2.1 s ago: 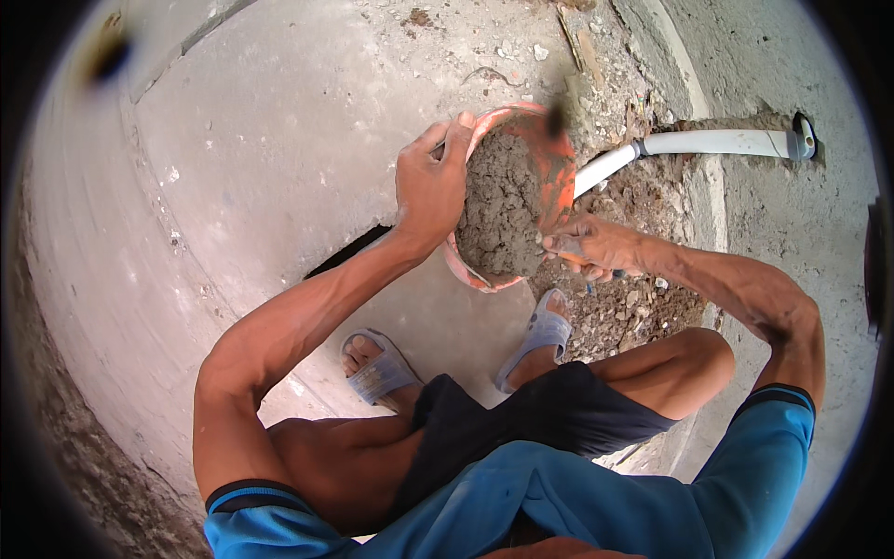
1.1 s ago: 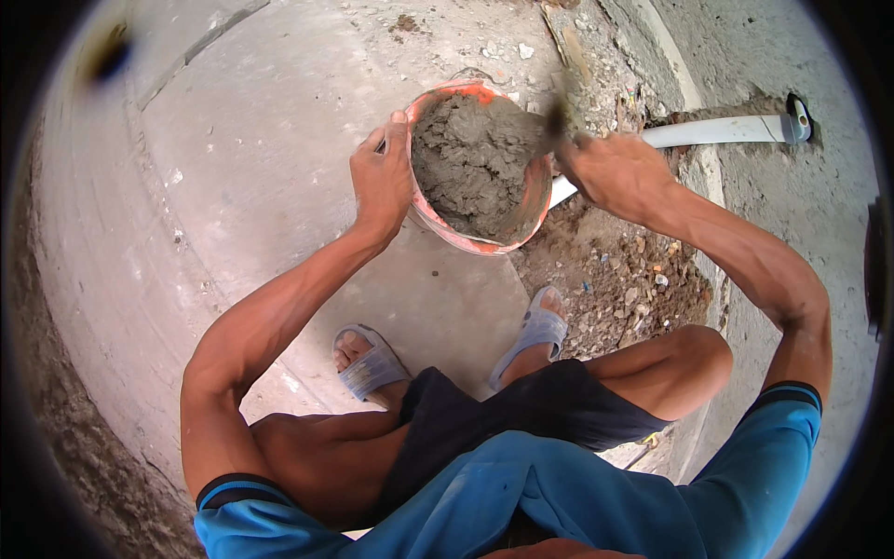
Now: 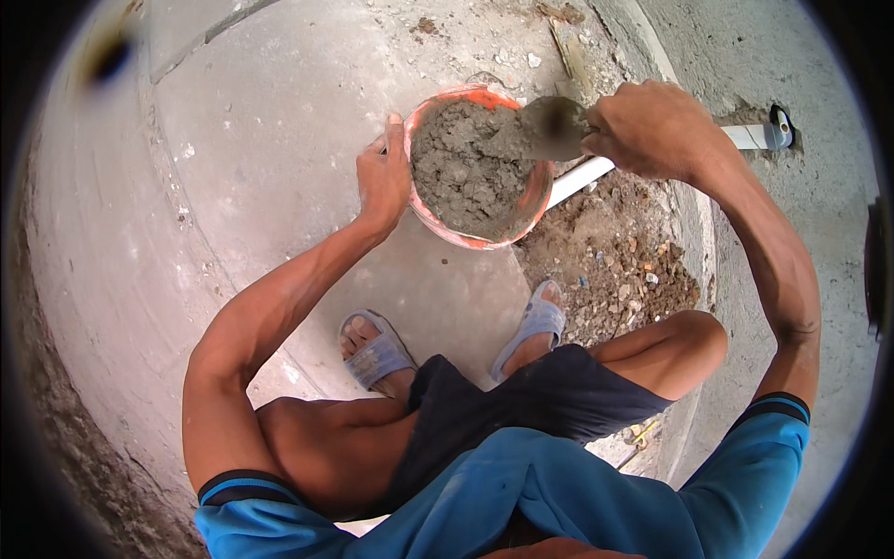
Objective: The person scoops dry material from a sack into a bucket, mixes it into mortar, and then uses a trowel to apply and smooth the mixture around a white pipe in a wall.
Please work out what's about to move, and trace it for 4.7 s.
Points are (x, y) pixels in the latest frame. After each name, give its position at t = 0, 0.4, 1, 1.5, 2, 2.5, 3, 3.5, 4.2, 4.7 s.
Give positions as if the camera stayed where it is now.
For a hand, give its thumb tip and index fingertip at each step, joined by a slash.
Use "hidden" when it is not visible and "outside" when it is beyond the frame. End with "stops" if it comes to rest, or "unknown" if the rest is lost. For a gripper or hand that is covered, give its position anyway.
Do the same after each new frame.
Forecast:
orange mortar bucket: (478, 166) (485, 162) (480, 165) (483, 165) (512, 180) (423, 167) (402, 173) (398, 177) (417, 173) (421, 172)
trowel with orange handle: (573, 129) (525, 165) (507, 161) (511, 157) (535, 179) (547, 202) (596, 235) (561, 252) (528, 259) (547, 249)
left hand: (398, 115)/(414, 146) (415, 108)/(421, 132) (412, 110)/(415, 140) (425, 113)/(424, 141) (468, 130)/(449, 152) (344, 130)/(339, 151) (366, 137)/(348, 151) (361, 139)/(342, 150) (369, 135)/(352, 148) (374, 137)/(355, 148)
right hand: (602, 140)/(616, 142) (553, 205)/(552, 189) (535, 199)/(544, 191) (531, 173)/(550, 177) (541, 199)/(554, 208) (573, 202)/(553, 225) (599, 266)/(595, 261) (569, 277)/(565, 273) (530, 281)/(535, 273) (562, 278)/(562, 265)

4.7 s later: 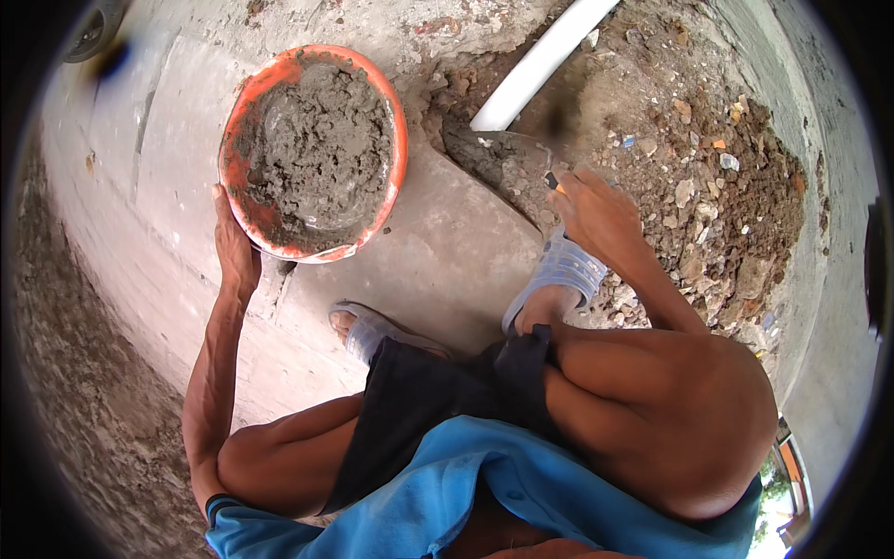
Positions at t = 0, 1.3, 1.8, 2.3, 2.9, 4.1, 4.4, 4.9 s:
trowel with orange handle: (528, 161) (510, 155) (518, 147) (525, 141) (508, 125) (501, 112) (516, 114) (571, 168)
right hand: (560, 198)/(564, 174) (570, 175)/(569, 176) (591, 171)/(585, 170) (585, 167)/(580, 164) (555, 163)/(549, 145) (540, 140)/(535, 126) (563, 146)/(558, 130) (592, 185)/(603, 204)

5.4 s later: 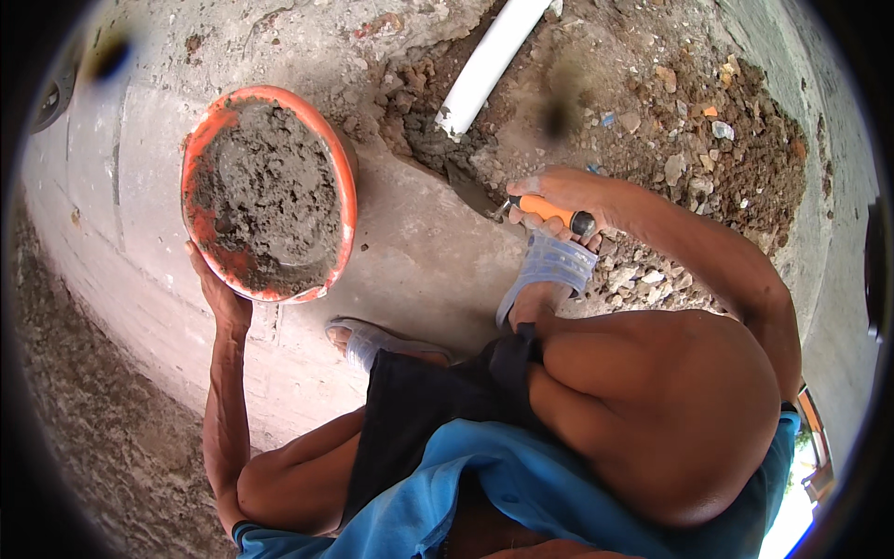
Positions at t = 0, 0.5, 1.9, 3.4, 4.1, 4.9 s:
orange mortar bucket: (268, 194) (269, 197) (270, 192) (285, 180) (245, 204) (281, 169)
trowel with orange handle: (497, 207) (511, 181) (507, 173) (556, 115) (332, 167) (370, 198)
left hand: (186, 250)/(209, 224) (188, 254)/(207, 226) (188, 249)/(214, 226) (196, 227)/(217, 202) (179, 216)/(207, 177) (165, 215)/(199, 184)
right hand: (513, 189)/(525, 221) (541, 183)/(554, 195) (528, 166)/(556, 181) (564, 181)/(578, 164) (357, 202)/(402, 170) (459, 222)/(458, 167)

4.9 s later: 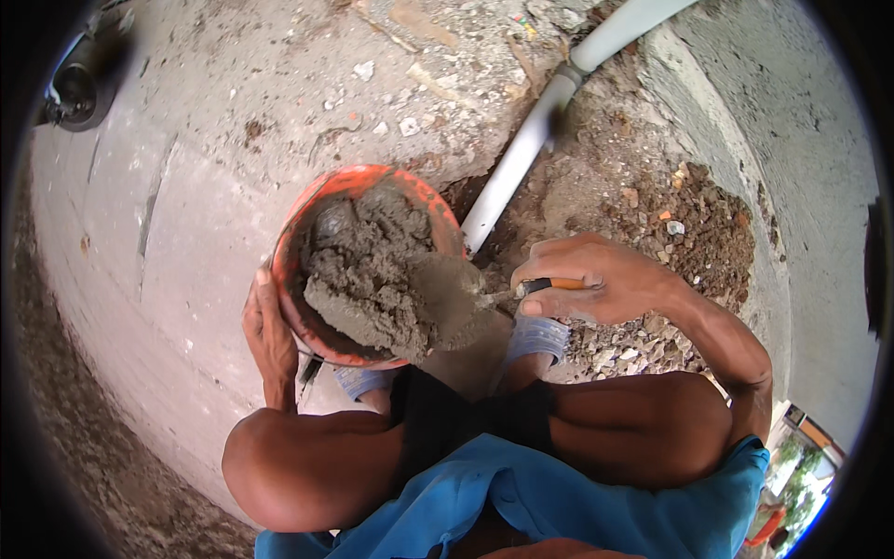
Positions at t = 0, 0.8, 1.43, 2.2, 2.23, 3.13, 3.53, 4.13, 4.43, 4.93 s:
orange mortar bucket: (366, 266) (413, 255) (432, 250) (396, 246) (394, 248) (436, 256) (437, 261) (379, 248) (383, 248) (438, 252)
trowel with orange handle: (468, 299) (548, 210) (462, 270) (642, 124) (643, 112) (483, 216) (459, 265) (543, 297) (637, 103) (522, 204)
left hand: (257, 276)/(283, 258) (333, 240)/(324, 224) (378, 220)/(361, 208) (302, 225)/(310, 219) (299, 228)/(307, 223) (391, 226)/(371, 213) (389, 228)/(376, 209) (272, 230)/(299, 238) (273, 229)/(300, 251) (376, 227)/(348, 204)
right hand: (531, 315)/(517, 284) (607, 212)/(602, 202) (497, 289)/(493, 266) (671, 130)/(672, 149) (674, 124)/(673, 143) (525, 233)/(530, 221) (491, 281)/(493, 260) (620, 283)/(598, 275) (671, 111)/(658, 123) (574, 236)/(579, 216)

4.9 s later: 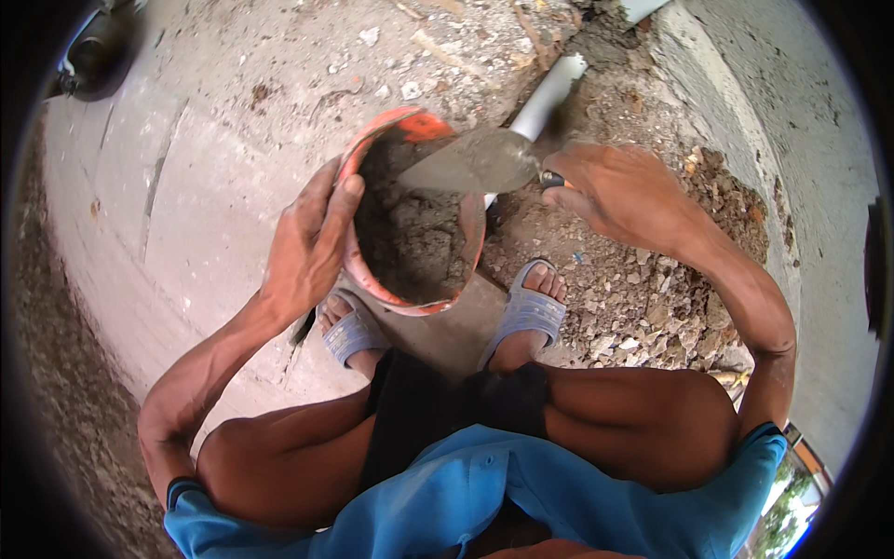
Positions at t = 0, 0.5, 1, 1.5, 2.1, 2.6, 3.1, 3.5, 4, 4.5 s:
orange mortar bucket: (412, 212) (397, 213) (390, 213) (357, 208) (380, 203) (390, 214) (395, 204) (370, 204) (379, 203) (402, 218)
trowel with orange handle: (503, 165) (497, 219) (451, 255) (519, 233) (583, 166) (446, 201) (452, 247) (613, 162) (621, 123) (449, 209)
left hand: (345, 183)/(328, 166) (324, 184)/(324, 174) (330, 179)/(334, 167) (258, 185)/(286, 184) (288, 176)/(302, 167) (339, 181)/(335, 170) (310, 163)/(328, 156) (262, 181)/(291, 179) (295, 178)/(304, 168) (354, 186)/(347, 172)
right hand: (557, 199)/(566, 180) (531, 239)/(541, 221) (497, 284)/(498, 254) (595, 224)/(583, 222) (639, 170)/(641, 181) (481, 233)/(488, 209) (498, 266)/(498, 249) (665, 146)/(651, 164) (665, 133)/(668, 152) (487, 227)/(496, 207)

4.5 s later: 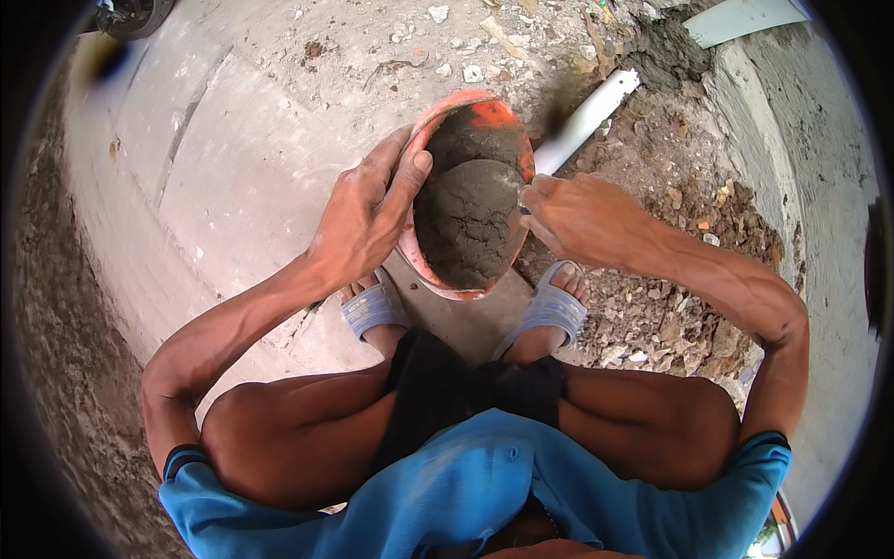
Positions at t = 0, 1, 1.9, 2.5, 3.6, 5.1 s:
orange mortar bucket: (465, 196) (440, 171) (453, 180) (469, 189) (437, 175) (439, 175)
trowel with orange handle: (503, 196) (689, 155) (540, 190) (510, 226) (683, 151) (780, 67)
left hand: (428, 154)/(411, 139) (346, 122)/(363, 125) (406, 142)/(386, 125) (388, 130)/(392, 126) (346, 120)/(360, 125) (364, 120)/(371, 116)
right hand: (539, 220)/(548, 202) (735, 152)/(727, 169) (580, 210)/(587, 197) (544, 264)/(540, 237) (698, 171)/(702, 172) (792, 114)/(802, 114)

